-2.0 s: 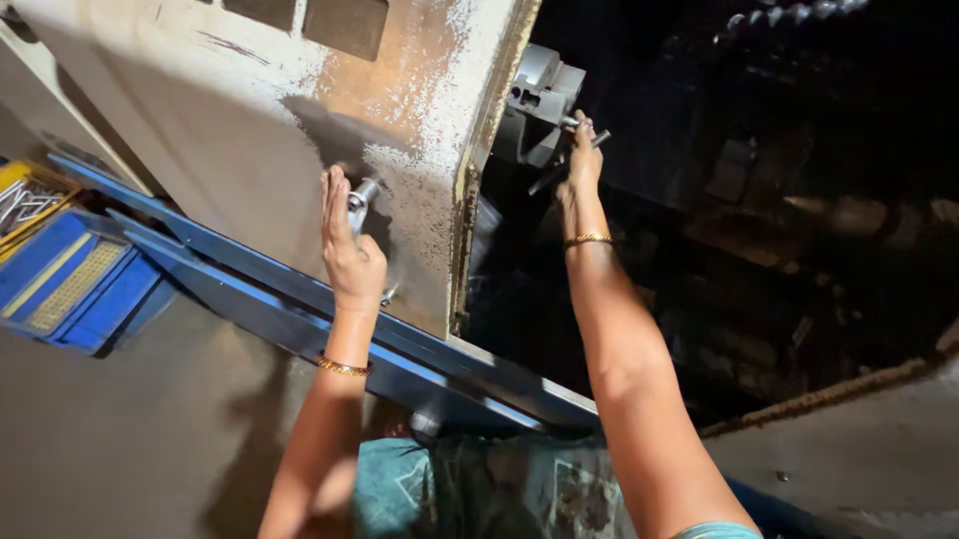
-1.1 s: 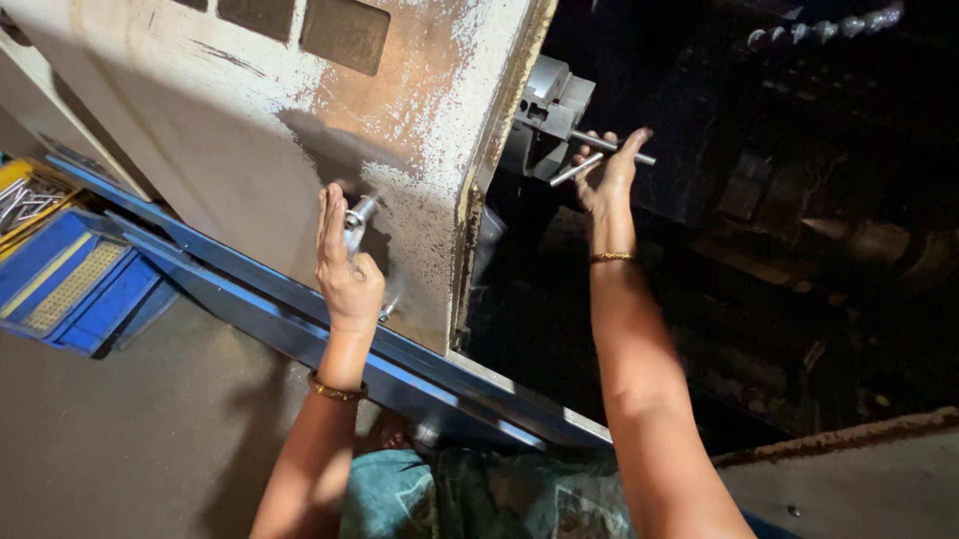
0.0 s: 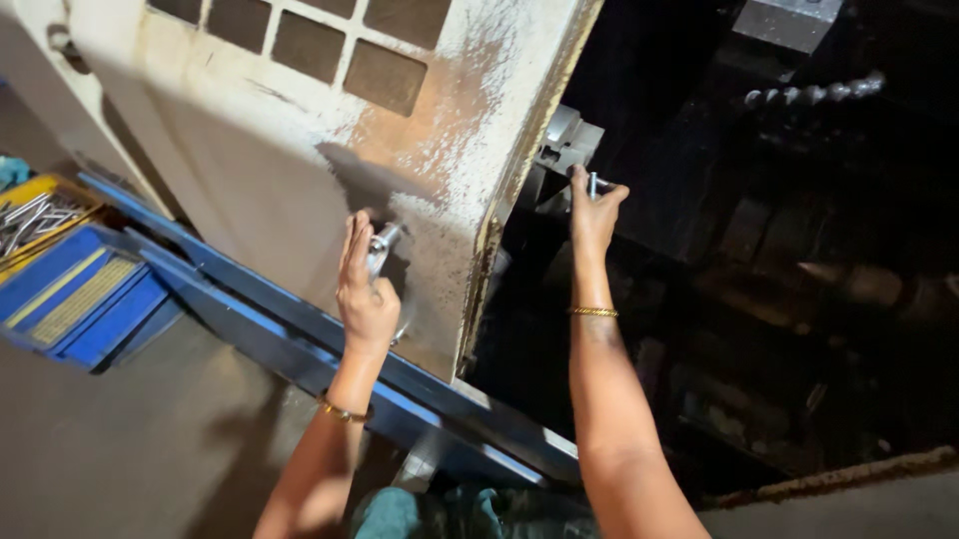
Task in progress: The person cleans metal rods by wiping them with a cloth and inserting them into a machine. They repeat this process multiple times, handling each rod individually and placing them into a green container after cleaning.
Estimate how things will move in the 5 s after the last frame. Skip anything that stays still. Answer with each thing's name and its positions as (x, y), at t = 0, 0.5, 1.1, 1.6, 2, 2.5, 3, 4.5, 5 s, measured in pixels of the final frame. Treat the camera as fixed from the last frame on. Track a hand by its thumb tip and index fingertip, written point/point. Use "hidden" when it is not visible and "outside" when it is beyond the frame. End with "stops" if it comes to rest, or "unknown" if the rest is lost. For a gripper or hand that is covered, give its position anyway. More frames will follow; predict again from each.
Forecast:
beige sliding machine door with handle: (315, 180) (315, 180) (315, 180) (311, 154) (331, 141) (349, 137) (380, 147) (441, 262) (441, 262)
shiny metal rod: (592, 186) (591, 194) (587, 186) (595, 237) outside outside outside hidden (533, 508)
shiny metal rod: (602, 183) (601, 186) (603, 183) (576, 182) (576, 182) (576, 182) hidden hidden hidden
left hand: (369, 276)/(365, 224) (364, 288)/(357, 236) (373, 271)/(370, 221) (393, 243)/(388, 209) (398, 232)/(393, 217) (418, 230)/(417, 205) (457, 245)/(464, 234) (445, 427)/(448, 385) (451, 515)/(467, 483)
right hand: (576, 164)/(605, 185) (576, 176)/(607, 196) (574, 156)/(609, 180) (587, 213)/(579, 215) outside outside outside unknown

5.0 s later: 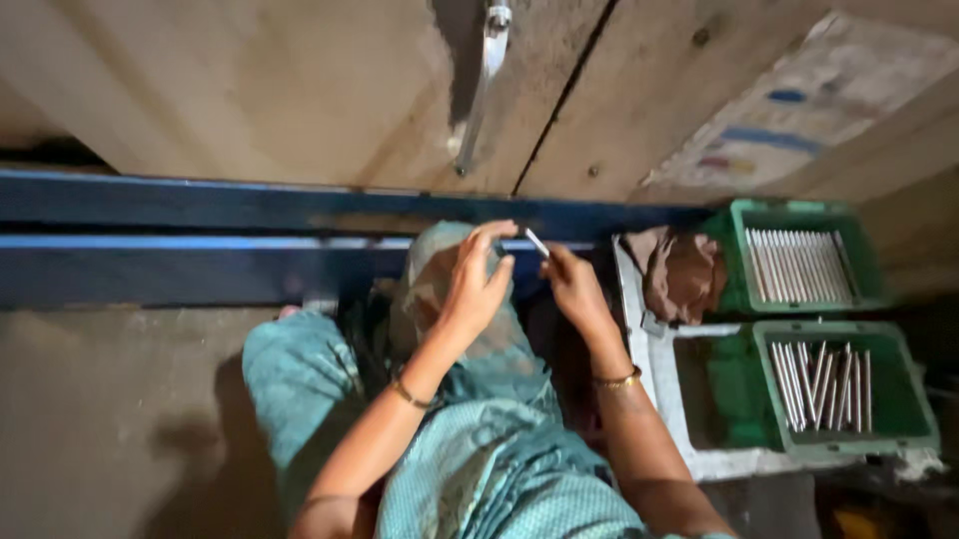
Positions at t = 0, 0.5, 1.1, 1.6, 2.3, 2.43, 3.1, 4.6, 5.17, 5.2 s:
shiny metal rod: (541, 247) (551, 281) (549, 281) (609, 269) (583, 269) (577, 269) (542, 269) (487, 307) (479, 290) (479, 289)
small flat metal gauge: (653, 325) (653, 325) (653, 325) hidden hidden hidden (521, 277) (472, 294) (461, 284) (461, 283)
left hand: (507, 261)/(510, 231) (563, 291)/(542, 270) (548, 268)/(540, 268) (595, 283)/(607, 255) (668, 331)/(679, 325) (658, 324)/(669, 320) (514, 253)/(529, 261) (467, 249)/(478, 272) (452, 247)/(463, 270) (453, 247)/(464, 271)
right hand: (546, 265)/(543, 249) (531, 284)/(531, 274) (531, 283)/(527, 273) (601, 281)/(599, 275) (665, 321)/(669, 305) (655, 321)/(669, 300) (539, 288)/(538, 259) (498, 319)/(496, 317) (489, 306)/(488, 283) (489, 307)/(487, 283)

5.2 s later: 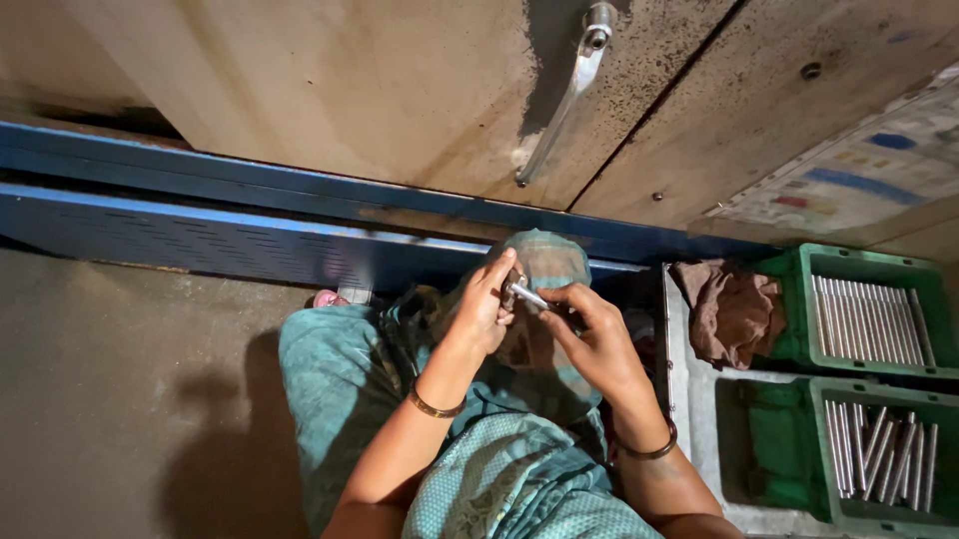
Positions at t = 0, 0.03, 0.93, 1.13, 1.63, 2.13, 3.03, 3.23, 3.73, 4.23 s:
shiny metal rod: (533, 299) (534, 299) (537, 308) (575, 307) (639, 290) (729, 301) (863, 317) (856, 325) hidden hidden
pinkish-brown cloth: (730, 311) (730, 311) (730, 311) (730, 311) (730, 311) (730, 311) (730, 311) (730, 311) (745, 313) (709, 283)
small flat metal gauge: (512, 290) (513, 290) (512, 290) (492, 276) (600, 321) (683, 340) hidden hidden (705, 373) (705, 373)
left hand: (506, 251)/(514, 276) (507, 252)/(515, 277) (501, 248)/(511, 273) (486, 241)/(498, 261) (611, 287)/(613, 297) (680, 334)/(686, 325) (790, 356)/(809, 342) (785, 356)/(804, 344) (784, 283)/(791, 281) (722, 265)/(726, 263)
right hand: (542, 317)/(543, 294) (542, 317)/(543, 294) (547, 325)/(546, 309) (578, 325)/(578, 307) (626, 307)/(634, 291) (713, 346)/(721, 336) (860, 311)/(872, 295) (862, 326)/(857, 306) (808, 310)/(825, 287) (709, 268)/(730, 268)

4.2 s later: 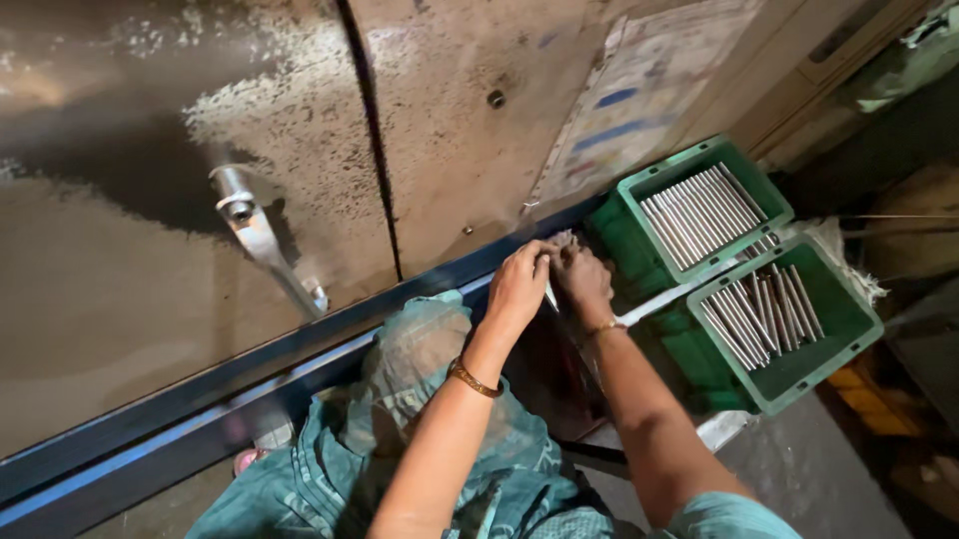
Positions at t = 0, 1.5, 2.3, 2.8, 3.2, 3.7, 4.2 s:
pinkish-brown cloth: (559, 252) (499, 286) (481, 314) (459, 318) (461, 301) (442, 315) (444, 326)
left hand: (546, 255)/(550, 250) (454, 286)/(452, 272) (469, 316)/(478, 301) (460, 330)/(456, 297) (461, 336)/(476, 310) (437, 310)/(454, 294) (461, 340)/(469, 322)
right hand: (546, 250)/(564, 236) (508, 279)/(495, 283) (449, 341)/(453, 284) (460, 390)/(452, 309) (436, 377)/(434, 319) (416, 364)/(442, 297) (433, 387)/(439, 375)

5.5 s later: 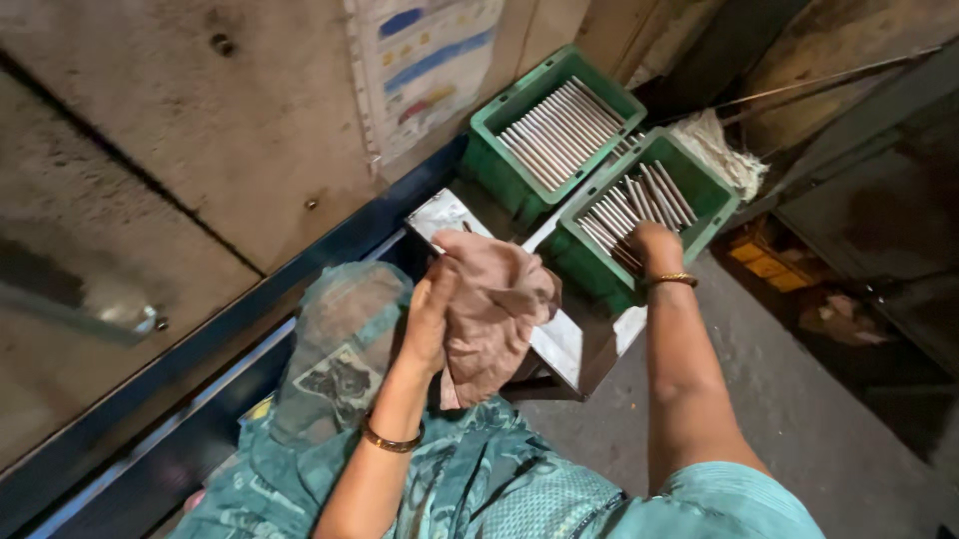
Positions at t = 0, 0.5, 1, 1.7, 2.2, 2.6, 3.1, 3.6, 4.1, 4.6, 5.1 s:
shiny metal rod: hidden hidden (302, 264) (117, 330) (242, 399) (180, 329) (169, 347) (427, 207) (478, 216) (504, 221) (429, 191)
pinkish-brown cloth: (489, 311) (382, 320) (353, 328) (211, 416) (39, 496) (133, 492) (226, 467) (304, 421) (399, 283) (453, 208) (445, 201)
left hand: (448, 272)/(468, 269) (374, 279)/(323, 251) (272, 290)/(300, 244) (190, 347)/(194, 313) outside (102, 420)/(135, 361) (210, 356)/(233, 359) (304, 326)/(309, 322) (356, 256)/(405, 244) (416, 274)/(432, 261) (361, 292)/(348, 256)
right hand: (630, 237)/(635, 236) (641, 214)/(646, 219) (378, 301)/(374, 275) (247, 381)/(204, 328) (308, 398)/(325, 402) (268, 351)/(266, 367) (269, 326)/(252, 308) (478, 151)/(450, 161) (390, 291)/(394, 236) (446, 209)/(464, 174) (435, 152)/(434, 113)

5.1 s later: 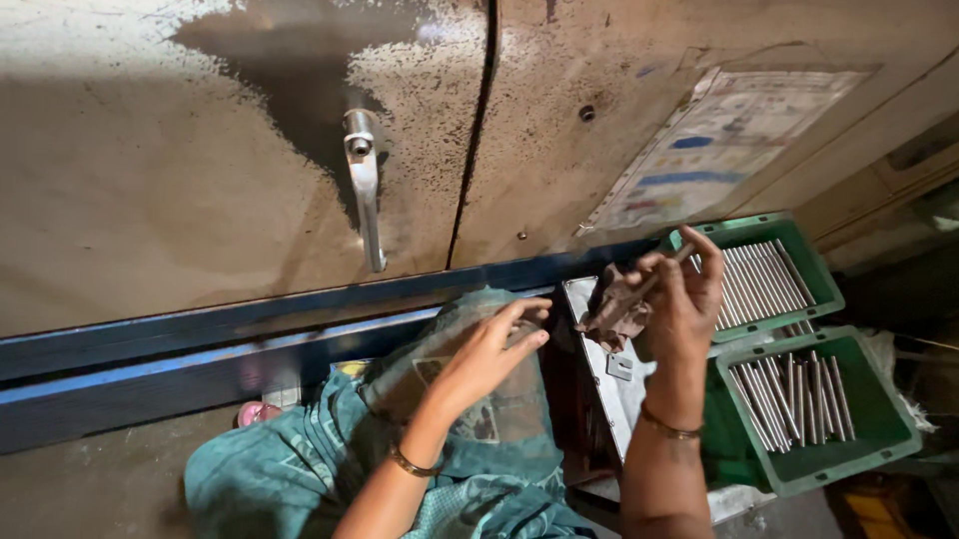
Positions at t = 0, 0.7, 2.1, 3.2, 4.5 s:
shiny metal rod: (641, 289) (443, 302) (610, 58) (470, 19) (472, 30)
left hand: (546, 341)/(547, 305) (439, 343)/(452, 318) (386, 113)/(392, 44) outside (408, 18)/outside
right hand: (667, 262)/(683, 232) (459, 273)/(438, 254) (604, 31)/outside outside outside

